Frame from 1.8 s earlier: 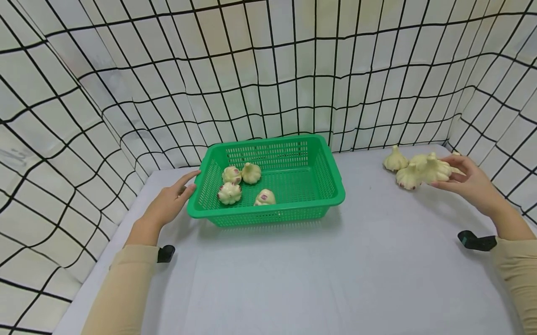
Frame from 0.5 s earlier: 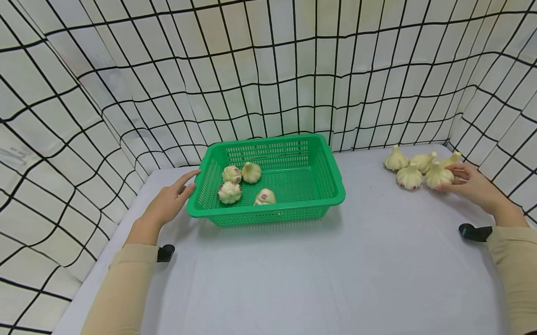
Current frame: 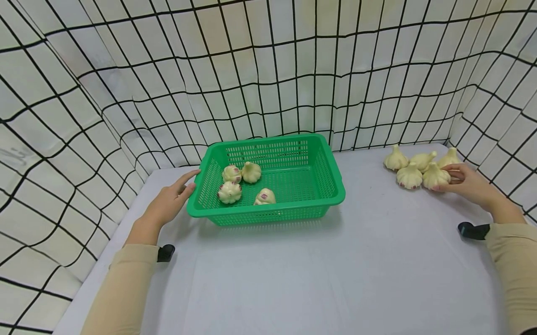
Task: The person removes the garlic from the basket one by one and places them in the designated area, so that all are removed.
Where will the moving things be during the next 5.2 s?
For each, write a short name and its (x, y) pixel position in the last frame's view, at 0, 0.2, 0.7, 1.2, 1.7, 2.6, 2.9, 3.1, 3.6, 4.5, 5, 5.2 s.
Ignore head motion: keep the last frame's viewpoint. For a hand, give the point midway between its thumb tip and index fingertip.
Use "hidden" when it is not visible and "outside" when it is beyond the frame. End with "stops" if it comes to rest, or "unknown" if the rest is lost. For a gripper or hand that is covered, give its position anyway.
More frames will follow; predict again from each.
right hand: (426, 176) (424, 177) (425, 178) (425, 179) (431, 176) (404, 144) (381, 142) (368, 141) (334, 150) (286, 169) (266, 181) (262, 184)

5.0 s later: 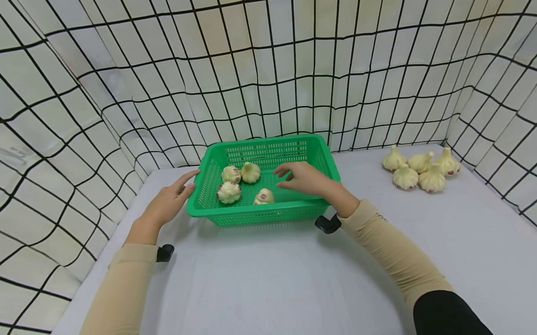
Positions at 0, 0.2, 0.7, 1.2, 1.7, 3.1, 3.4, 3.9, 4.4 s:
purple-tinged garlic bulb: (264, 197) (264, 197) (264, 197) (263, 197) (264, 196) (284, 174) (290, 172) (303, 168) (326, 166)
right hand: (265, 181) (261, 184) (255, 192) (252, 197) (253, 198) (274, 175) (280, 173) (291, 169) (313, 164)

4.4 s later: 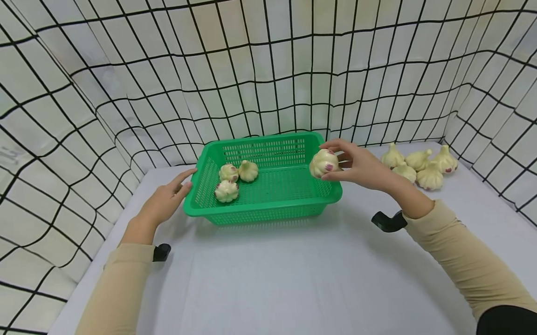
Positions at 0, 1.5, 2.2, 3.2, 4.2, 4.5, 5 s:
purple-tinged garlic bulb: (324, 165) (420, 165) (454, 167) (465, 177) (457, 178) stops
right hand: (311, 163) (406, 163) (434, 160) (449, 170) (446, 173) (446, 173) (449, 170)

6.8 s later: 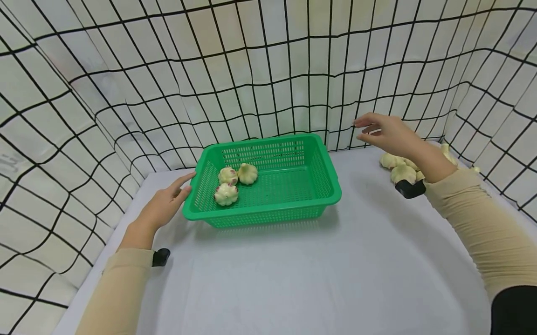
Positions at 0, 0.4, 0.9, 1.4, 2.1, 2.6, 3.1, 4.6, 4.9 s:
yellowish garlic bulb: (248, 174) (248, 174) (248, 174) (248, 174) (248, 174) (247, 174) (253, 179) (257, 173) (257, 169)
right hand: (345, 132) (323, 120) (286, 120) (260, 136) (238, 165) (235, 170) (239, 177) (244, 173) (245, 171)

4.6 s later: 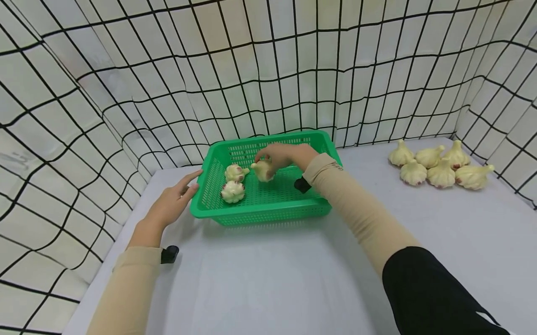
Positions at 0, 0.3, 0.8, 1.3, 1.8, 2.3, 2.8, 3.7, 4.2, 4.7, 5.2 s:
yellowish garlic bulb: (263, 170) (264, 166) (266, 159) (279, 155) (295, 160) (319, 166) (352, 177) (400, 186) (414, 192) (425, 194) (429, 195)
right hand: (250, 171) (251, 169) (252, 160) (266, 156) (282, 160) (307, 164) (339, 175) (387, 184) (402, 188) (410, 190) (415, 192)

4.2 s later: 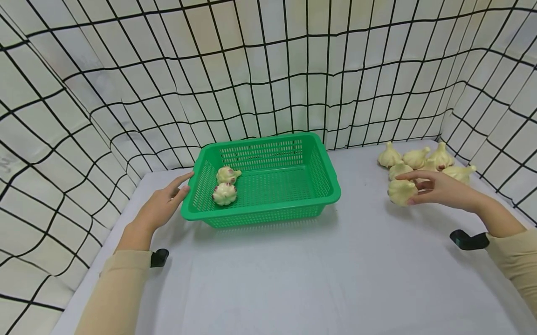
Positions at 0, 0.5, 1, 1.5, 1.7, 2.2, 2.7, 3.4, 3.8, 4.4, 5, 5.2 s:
yellowish garlic bulb: (402, 192) (412, 194) (416, 195) stops
right hand: (391, 189) (398, 190) (403, 192) (405, 191) (405, 190) (409, 190) (420, 178) (383, 159) (347, 156) (295, 153) (256, 155) (247, 156)

